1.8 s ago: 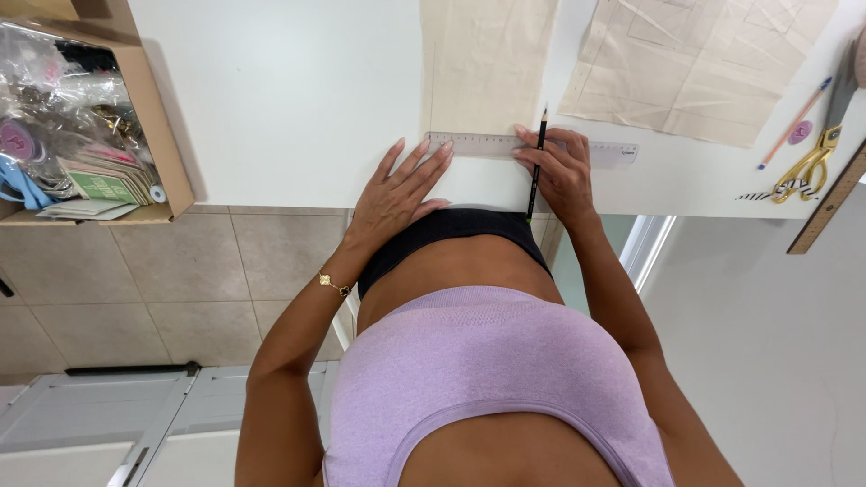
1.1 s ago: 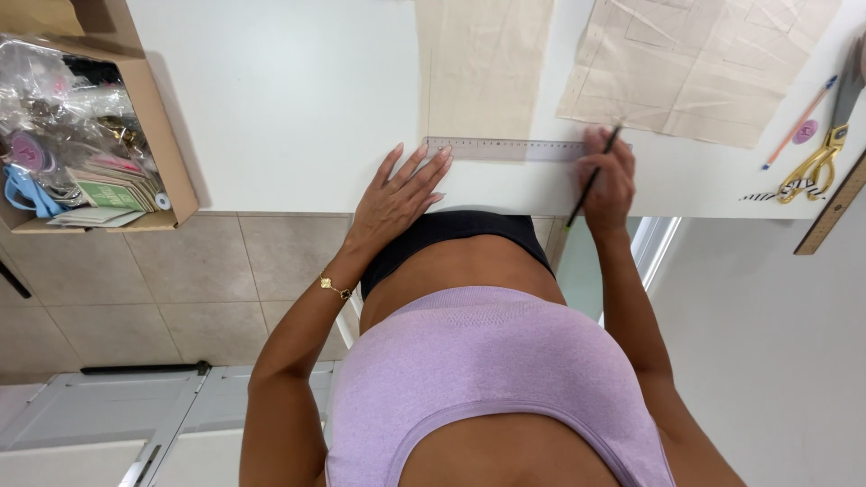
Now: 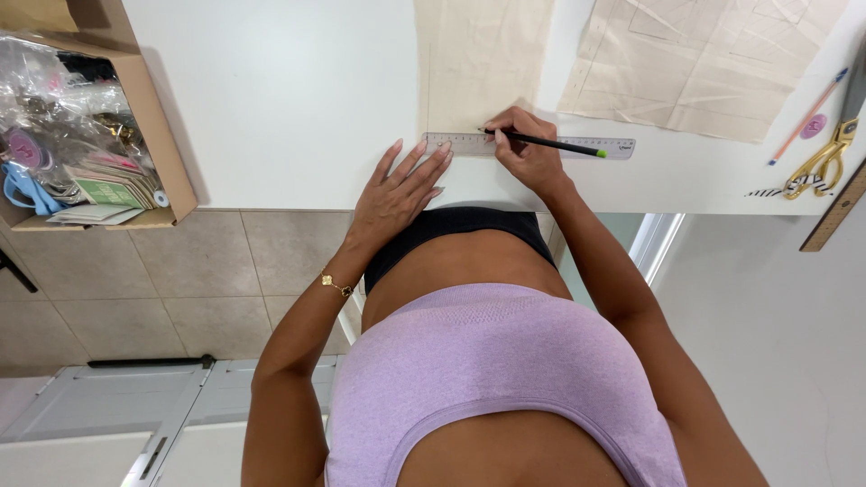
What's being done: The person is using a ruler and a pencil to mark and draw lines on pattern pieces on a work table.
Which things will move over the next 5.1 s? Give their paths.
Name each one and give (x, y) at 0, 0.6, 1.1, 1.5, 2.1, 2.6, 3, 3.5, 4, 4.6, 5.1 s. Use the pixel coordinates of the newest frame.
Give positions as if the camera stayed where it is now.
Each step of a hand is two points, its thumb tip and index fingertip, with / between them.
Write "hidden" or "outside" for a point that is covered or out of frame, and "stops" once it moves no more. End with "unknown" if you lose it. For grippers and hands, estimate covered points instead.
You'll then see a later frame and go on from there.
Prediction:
clear plastic ruler: (529, 146) (533, 144) (536, 142) (534, 142) (547, 116) (538, 95) stops
black pencil with green end: (543, 142) (657, 189) (648, 172) (641, 160) (673, 135) (650, 124) (655, 113) (564, 100) (561, 74) (557, 87) (589, 73)
left hand: (442, 188)/(453, 159) (446, 186)/(459, 157) (445, 186)/(456, 157) (445, 184)/(458, 155) (455, 170)/(471, 137) (459, 148)/(456, 101) stops
right hand: (493, 130)/(487, 128) (660, 157)/(669, 147) (633, 139)/(648, 144) (633, 139)/(653, 145) (664, 109)/(680, 122) (649, 83)/(667, 105) (660, 81)/(668, 87) (544, 57)/(532, 42) (498, 62)/(495, 60) (509, 80)/(498, 80) (543, 45)/(539, 43)

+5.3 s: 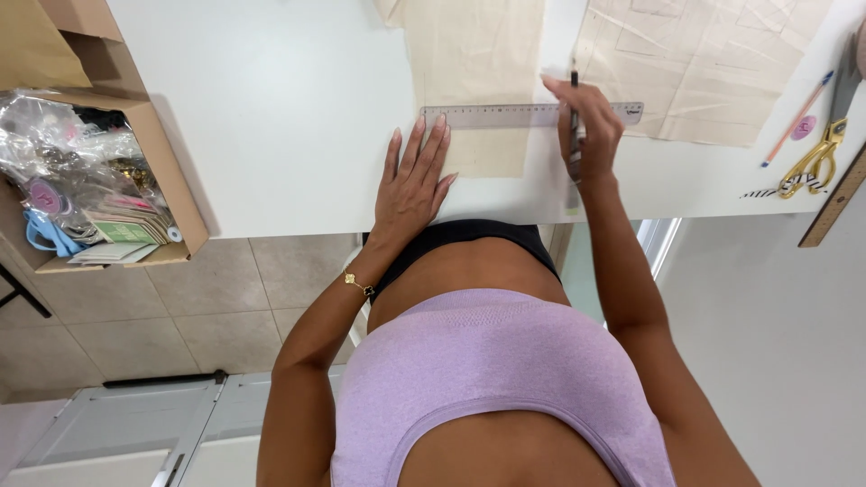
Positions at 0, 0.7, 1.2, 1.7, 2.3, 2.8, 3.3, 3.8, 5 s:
clear plastic ruler: (532, 115) (534, 111) (537, 100) (536, 98) (533, 99) (538, 99) (538, 100) (555, 93) (466, 172)
black pencil with green end: (574, 133) (554, 151) (561, 138) (559, 133) (554, 72) (555, 76) (567, 119) (553, 119) (457, 247)
left hand: (456, 170)/(448, 131) (459, 172)/(453, 133) (459, 151)/(447, 111) (458, 153)/(449, 112) (459, 153)/(450, 112) (461, 152)/(452, 112) (460, 151)/(453, 111) (448, 138)/(456, 107) (463, 158)/(476, 107)
right hand: (564, 99)/(553, 87) (548, 117)/(552, 127) (558, 97)/(550, 113) (552, 105)/(549, 114) (503, 64)/(490, 65) (512, 79)/(494, 81) (555, 81)/(550, 71) (556, 90)/(547, 91) (450, 225)/(468, 239)

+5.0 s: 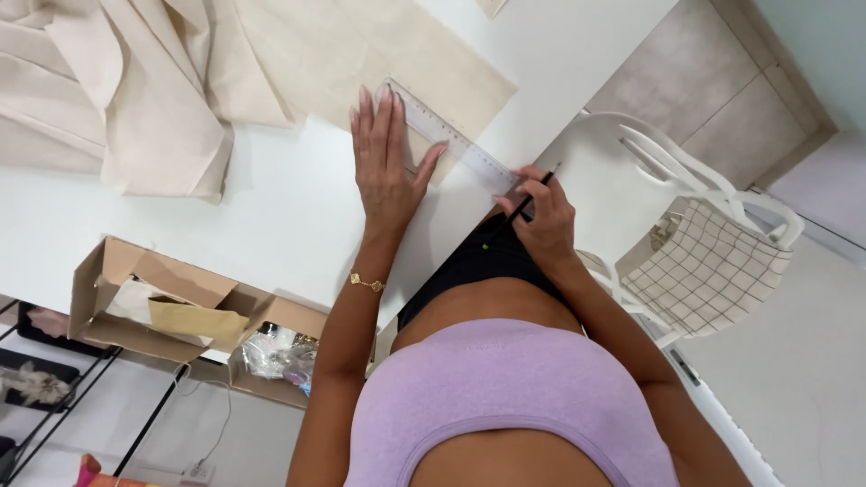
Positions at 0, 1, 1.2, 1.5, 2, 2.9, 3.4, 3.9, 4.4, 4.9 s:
black pencil with green end: (522, 206) (540, 198) (541, 197) (542, 198) (542, 195) (539, 194) (535, 195) (535, 196) (495, 123) (458, 106)
left hand: (446, 138)/(401, 102) (448, 140)/(402, 103) (448, 141)/(402, 104) (449, 142)/(403, 104) (448, 142)/(402, 102) (472, 143)/(402, 100) (474, 147)/(400, 102) (471, 146)/(399, 101) (466, 150)/(394, 105) (460, 148)/(396, 104)
right hand: (501, 192)/(523, 192) (517, 187)/(540, 187) (517, 187)/(541, 183) (516, 187)/(541, 181) (514, 188)/(541, 179) (512, 188)/(536, 176) (509, 190)/(532, 175) (507, 192)/(533, 174) (455, 101)/(445, 99) (419, 83)/(413, 93)

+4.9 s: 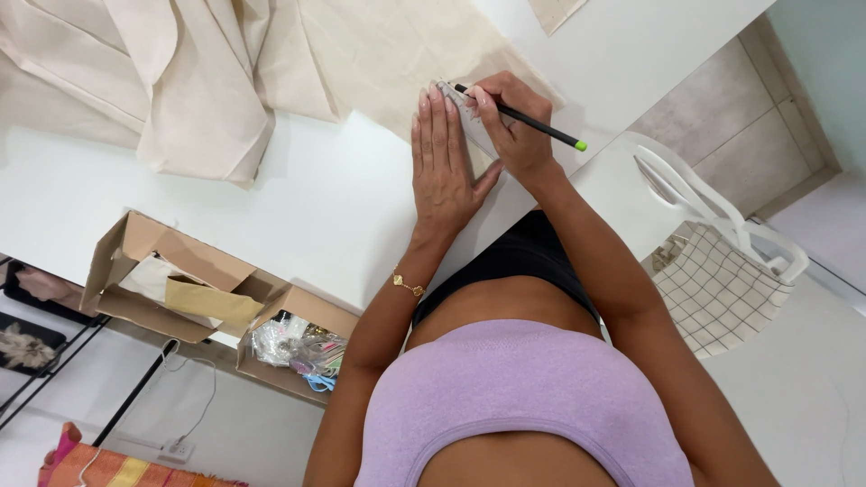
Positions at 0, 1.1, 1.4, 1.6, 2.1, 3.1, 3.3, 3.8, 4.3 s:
black pencil with green end: (517, 115) (578, 164) (574, 163) (552, 148) (507, 116) (511, 122) (509, 125) (510, 125) (595, 213)
right hand: (482, 88)/(472, 97) (544, 136)/(529, 148) (541, 137)/(526, 146) (521, 120)/(507, 132) (476, 89)/(467, 104) (475, 91)/(459, 89) (477, 91)/(460, 86) (478, 90)/(462, 86) (584, 184)/(595, 185)

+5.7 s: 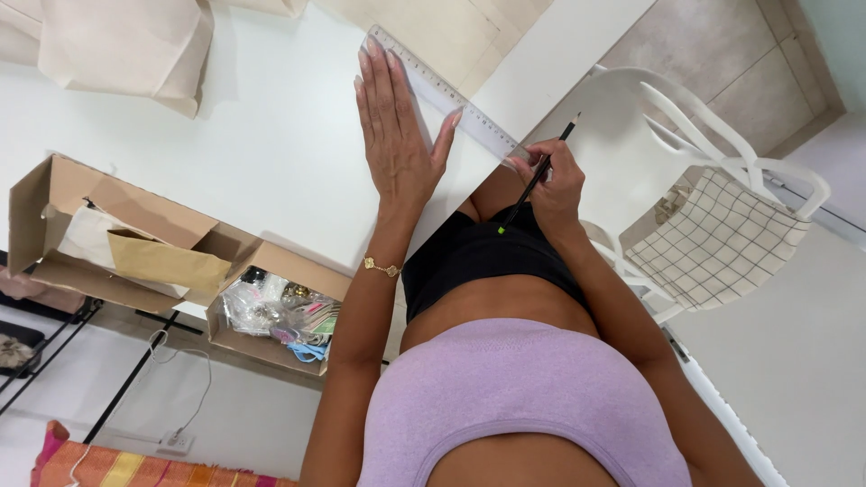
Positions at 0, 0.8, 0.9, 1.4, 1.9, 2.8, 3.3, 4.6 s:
clear plastic ruler: (463, 114) (467, 115) (467, 116) (466, 113) (453, 110) (432, 104) (460, 108) outside
black pencil with green end: (540, 172) (542, 171) (543, 170) (546, 167) (450, 60) (452, 66) (571, 135) outside
left hand: (462, 106)/(394, 60) (464, 104)/(394, 59) (465, 104)/(395, 60) (465, 104)/(394, 62) (462, 107)/(394, 60) (449, 108)/(394, 55) (461, 99)/(396, 50) outside
right hand: (511, 157)/(530, 153) (512, 157)/(532, 152) (513, 157)/(533, 152) (520, 154)/(540, 145) (403, 28)/(388, 11) (402, 30)/(390, 31) (549, 89)/(555, 92) outside

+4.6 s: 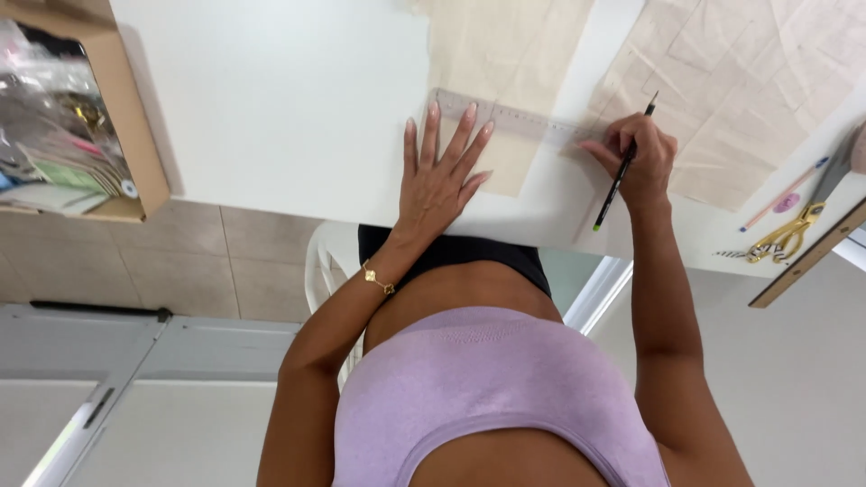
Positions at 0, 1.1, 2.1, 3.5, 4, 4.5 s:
clear plastic ruler: (533, 126) (554, 117) (556, 116) (565, 150) (565, 150) (564, 122)
black pencil with green end: (626, 160) (593, 127) (566, 123) hidden (684, 296) (624, 154)
left hand: (492, 170)/(495, 124) (494, 167)/(492, 123) (495, 168)/(493, 124) (477, 210)/(495, 211) (496, 229)/(510, 224) (480, 230)/(494, 228)
right hand: (583, 140)/(625, 146) (568, 80)/(571, 78) (532, 107)/(520, 107) outside (654, 285)/(656, 249) (617, 130)/(606, 134)

